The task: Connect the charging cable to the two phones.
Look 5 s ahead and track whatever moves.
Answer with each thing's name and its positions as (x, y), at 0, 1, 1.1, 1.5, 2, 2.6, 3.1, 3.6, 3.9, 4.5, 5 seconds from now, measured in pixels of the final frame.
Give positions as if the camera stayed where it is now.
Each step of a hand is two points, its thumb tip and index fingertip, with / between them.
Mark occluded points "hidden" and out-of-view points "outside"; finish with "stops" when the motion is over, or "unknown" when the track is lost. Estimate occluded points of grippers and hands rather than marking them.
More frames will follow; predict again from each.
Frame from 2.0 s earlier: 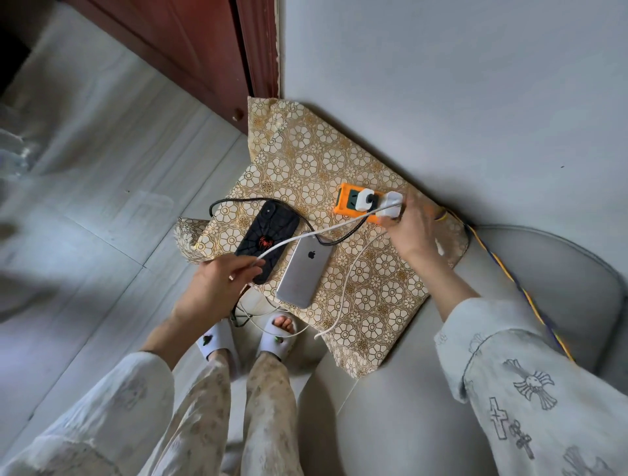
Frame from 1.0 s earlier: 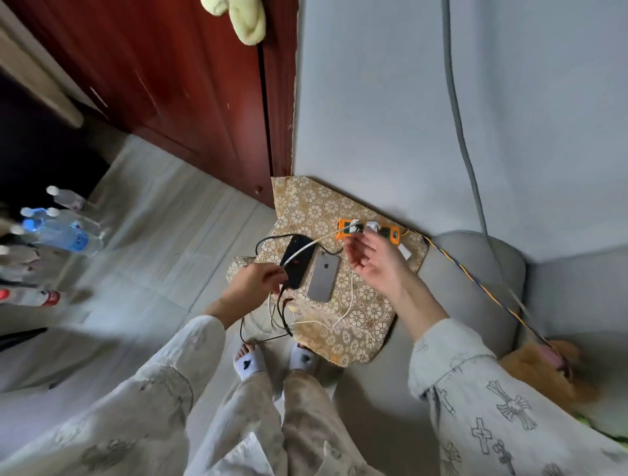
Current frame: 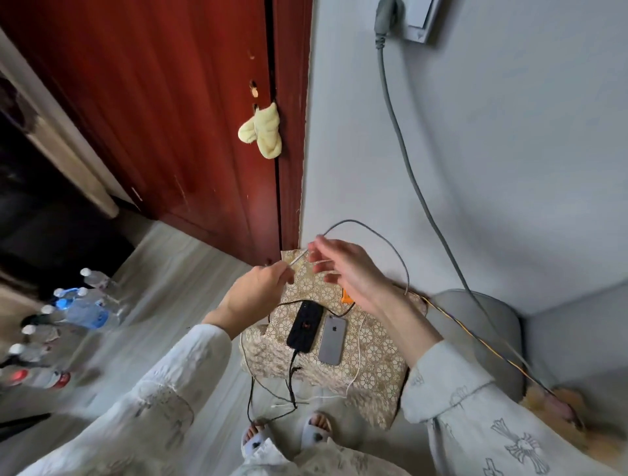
long white charging cable: (299, 257) (260, 277) (264, 268) (282, 276) (287, 268) (290, 256) (263, 253) (255, 262) (280, 301) (257, 322) (266, 344)
left hand: (287, 266)/(289, 276) (238, 272)/(238, 276) (247, 266)/(250, 266) (274, 271)/(275, 273) (248, 265)/(256, 260) (232, 270)/(233, 273) (251, 271)/(246, 269) (256, 245)/(263, 248) (279, 302)/(285, 312) (256, 255)/(271, 261) (271, 285)/(283, 286)
right hand: (316, 239)/(305, 252) (379, 289)/(378, 293) (365, 295)/(367, 307) (291, 274)/(283, 284) (336, 274)/(325, 293) (356, 272)/(345, 287) (301, 284)/(289, 293) (308, 307)/(298, 324) (318, 236)/(294, 251) (294, 271)/(283, 278) (303, 308)/(296, 312)

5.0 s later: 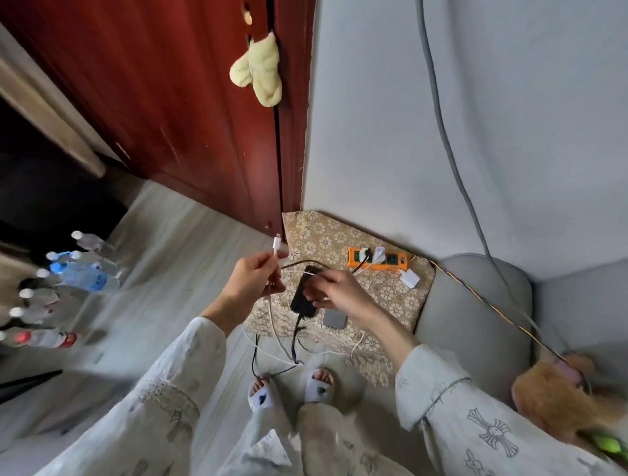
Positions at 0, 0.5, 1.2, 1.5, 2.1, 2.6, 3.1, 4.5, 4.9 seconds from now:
silver iPhone: (336, 316) (336, 302) (334, 304) (329, 304) (330, 304) (336, 301) (334, 299) (323, 291) (323, 291)
long white charging cable: (272, 319) (273, 356) (271, 341) (273, 337) (253, 371) (245, 296) stops
left hand: (276, 257)/(289, 257) (282, 305)/(283, 319) (302, 315)/(306, 319) (310, 313)/(313, 311) (308, 317)/(308, 324) (305, 318)/(301, 306) (294, 322)/(298, 296) (257, 335)/(253, 320) outside
right hand: (311, 281)/(303, 285) (336, 305)/(339, 313) (324, 296)/(333, 306) (325, 291)/(325, 306) (320, 297)/(325, 307) (322, 298)/(342, 303) (326, 300)/(351, 293) (288, 314)/(287, 315) (44, 468)/(52, 470)

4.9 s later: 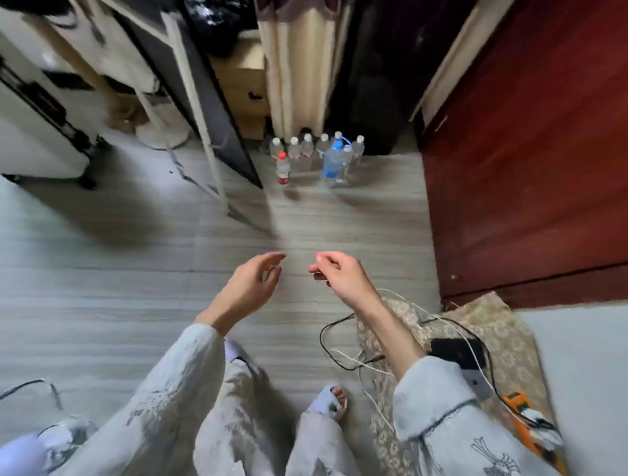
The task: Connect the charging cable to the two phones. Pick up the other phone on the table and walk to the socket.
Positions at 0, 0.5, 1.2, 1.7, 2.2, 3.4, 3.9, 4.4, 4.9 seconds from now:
left hand: (278, 266)/(284, 254) outside outside outside outside outside outside outside outside
right hand: (316, 260)/(309, 263) outside outside outside outside outside outside outside outside

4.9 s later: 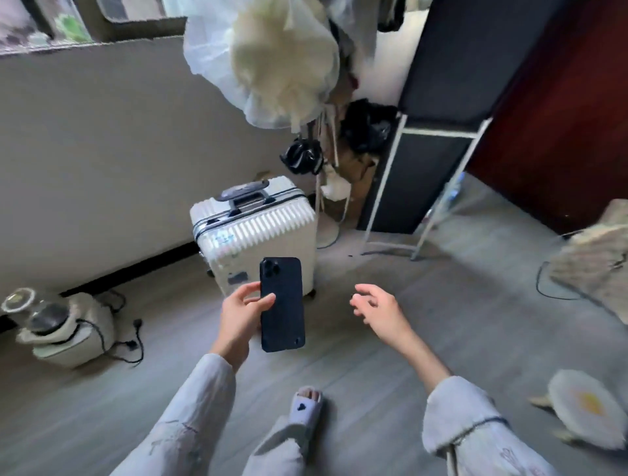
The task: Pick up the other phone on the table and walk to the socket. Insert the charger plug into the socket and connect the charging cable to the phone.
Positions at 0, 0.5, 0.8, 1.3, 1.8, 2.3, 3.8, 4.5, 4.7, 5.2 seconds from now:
dark blue iPhone: (282, 304) (448, 215) (535, 205) outside outside outside outside stops
left hand: (274, 297)/(270, 284) (446, 207)/(446, 200) (534, 198)/(535, 193) outside outside outside outside stops
right hand: (354, 298)/(353, 291) (510, 236)/(505, 235) (594, 228)/(589, 228) outside outside outside outside outside stops

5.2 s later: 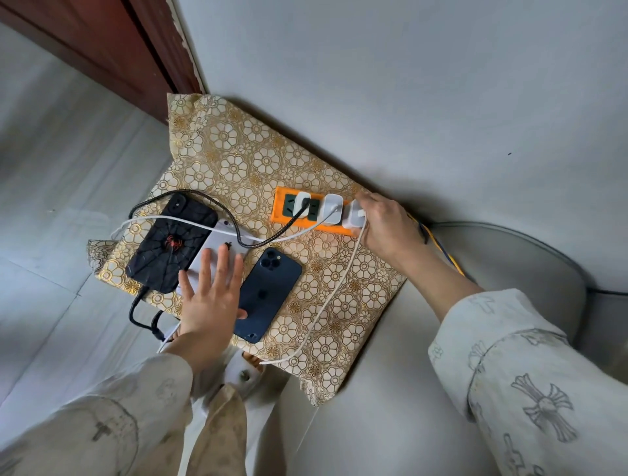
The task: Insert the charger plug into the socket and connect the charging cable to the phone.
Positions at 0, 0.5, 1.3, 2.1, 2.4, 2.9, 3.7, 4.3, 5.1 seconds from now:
off-white charging cable: (318, 316) (318, 316) (274, 326) (207, 348) (195, 381) (112, 353) (120, 436) (206, 385) (229, 365)
left hand: (249, 307)/(234, 249) (247, 306)/(235, 250) outside outside unknown
right hand: (357, 227)/(354, 197) (321, 312)/(316, 295) (337, 408)/(298, 416) outside outside unknown

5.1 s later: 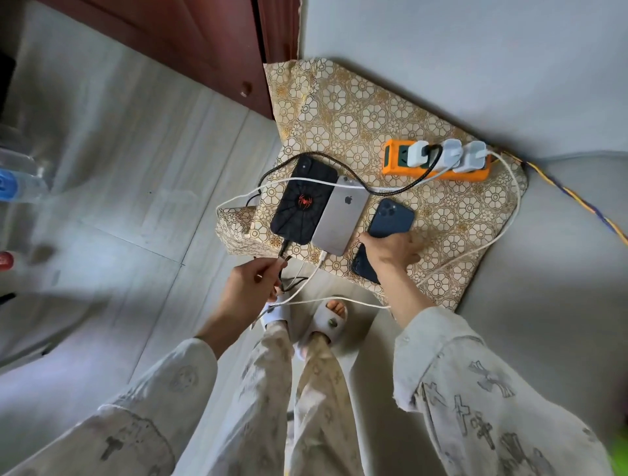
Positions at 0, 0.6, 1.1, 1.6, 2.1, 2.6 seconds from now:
dark blue iPhone: (383, 239) (376, 257) (386, 264) (377, 274) (376, 271) (379, 231)
off-white charging cable: (358, 302) (355, 303) (353, 307) (430, 285) (427, 282) (483, 258)
left hand: (277, 259)/(287, 264) (333, 271)/(338, 270) (333, 281)/(333, 279) (319, 295)/(322, 300) (325, 291)/(326, 298) (298, 239)/(307, 203)
right hand: (358, 233)/(405, 238) (384, 234)/(359, 257) (383, 246)/(377, 258) (363, 259)/(367, 270) (364, 259)/(368, 270) (358, 223)/(400, 228)

